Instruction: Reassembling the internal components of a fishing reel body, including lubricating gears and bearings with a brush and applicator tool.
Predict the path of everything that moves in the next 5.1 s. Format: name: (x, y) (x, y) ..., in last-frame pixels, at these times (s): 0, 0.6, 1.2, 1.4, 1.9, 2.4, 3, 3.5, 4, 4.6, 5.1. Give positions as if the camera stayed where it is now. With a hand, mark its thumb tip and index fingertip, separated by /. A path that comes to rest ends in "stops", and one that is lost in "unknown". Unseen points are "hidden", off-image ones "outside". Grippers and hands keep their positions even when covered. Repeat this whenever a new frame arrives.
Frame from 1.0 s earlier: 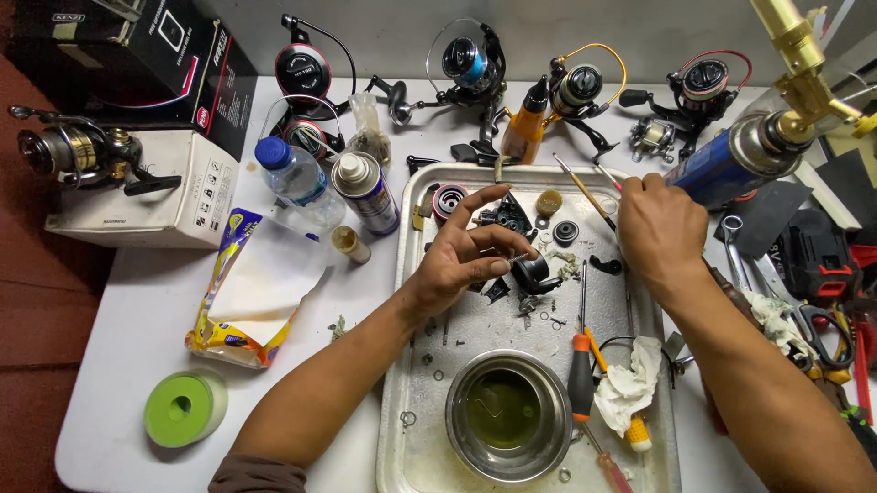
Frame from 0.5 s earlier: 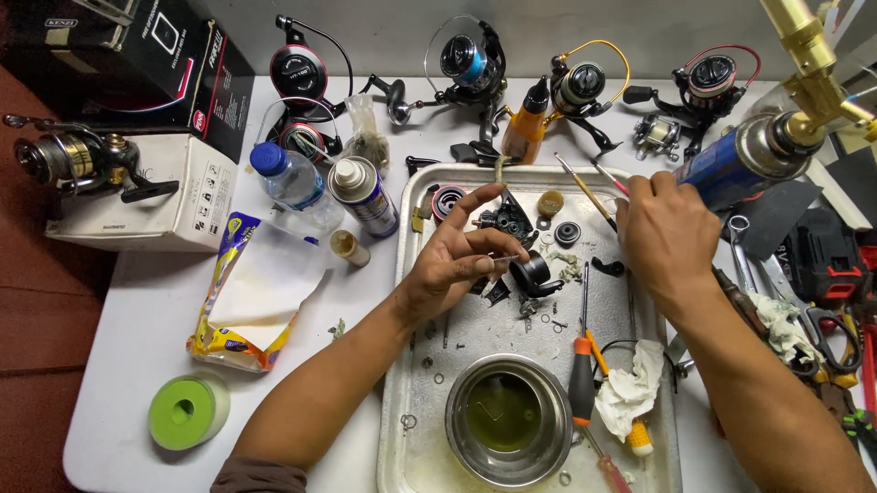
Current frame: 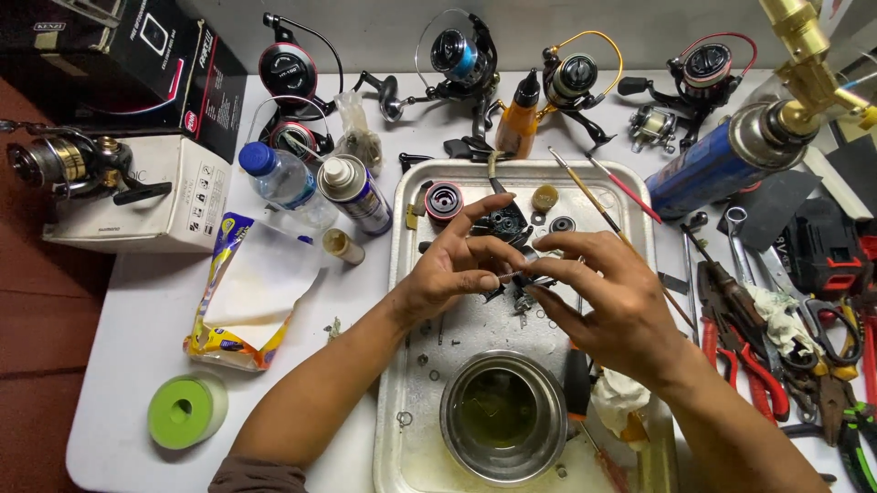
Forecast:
thin metal pin: (510, 275) (518, 282) (609, 232) (602, 234) (570, 254) (627, 228) (634, 235) (618, 235) (607, 240) (596, 249) (585, 254)
crumpled white tissue: (621, 397) (621, 397) (621, 397) (621, 397) (621, 397) (621, 397) (636, 381) (648, 369) (637, 382) stops
yellow screwdriver: (632, 427) (632, 427) (632, 427) (632, 427) (632, 427) (632, 427) (632, 427) (610, 406) (608, 396) stops
left hand: (495, 282)/(508, 198) (504, 286)/(516, 203) (513, 266)/(508, 266) (501, 249)/(485, 267) (508, 255)/(506, 253) (573, 390)/(621, 349) (636, 399)/(643, 379) (616, 353)/(643, 352) (644, 429)/(663, 364) (550, 302)/(527, 235) (538, 290)/(531, 234)
right hand: (529, 288)/(528, 261) (538, 284)/(538, 274) (617, 239)/(622, 230) (610, 241)/(618, 231) (580, 256)/(579, 255) (651, 230)/(637, 223) (651, 238)/(645, 229) (639, 239)/(629, 230) (628, 243)/(616, 233) (611, 251)/(601, 242) (601, 253)/(590, 250)

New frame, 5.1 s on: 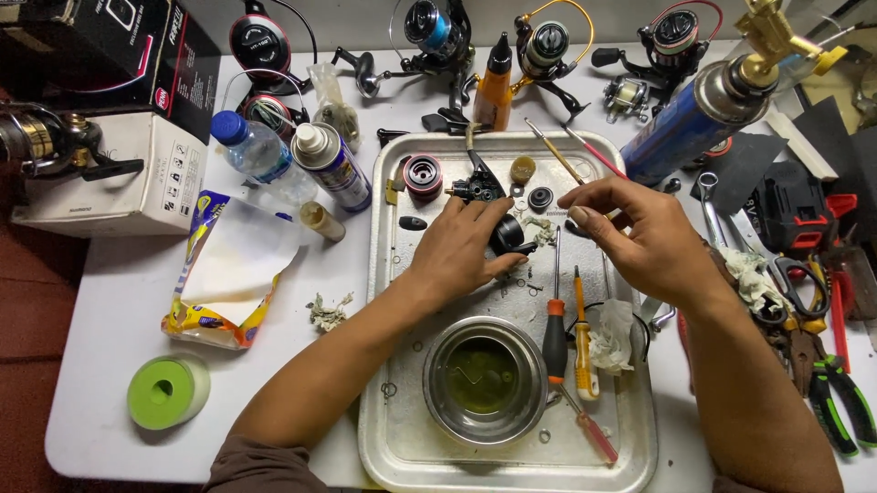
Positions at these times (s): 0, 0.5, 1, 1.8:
thin metal pin: (560, 212) (563, 227) (532, 227) hidden
left hand: (518, 258)/(510, 202) (512, 233)/(518, 193) (510, 244)/(514, 202) (517, 244)/(521, 217)
right hand: (575, 210)/(565, 208) (576, 234)/(574, 222) (540, 234)/(544, 221) (541, 235)/(535, 227)

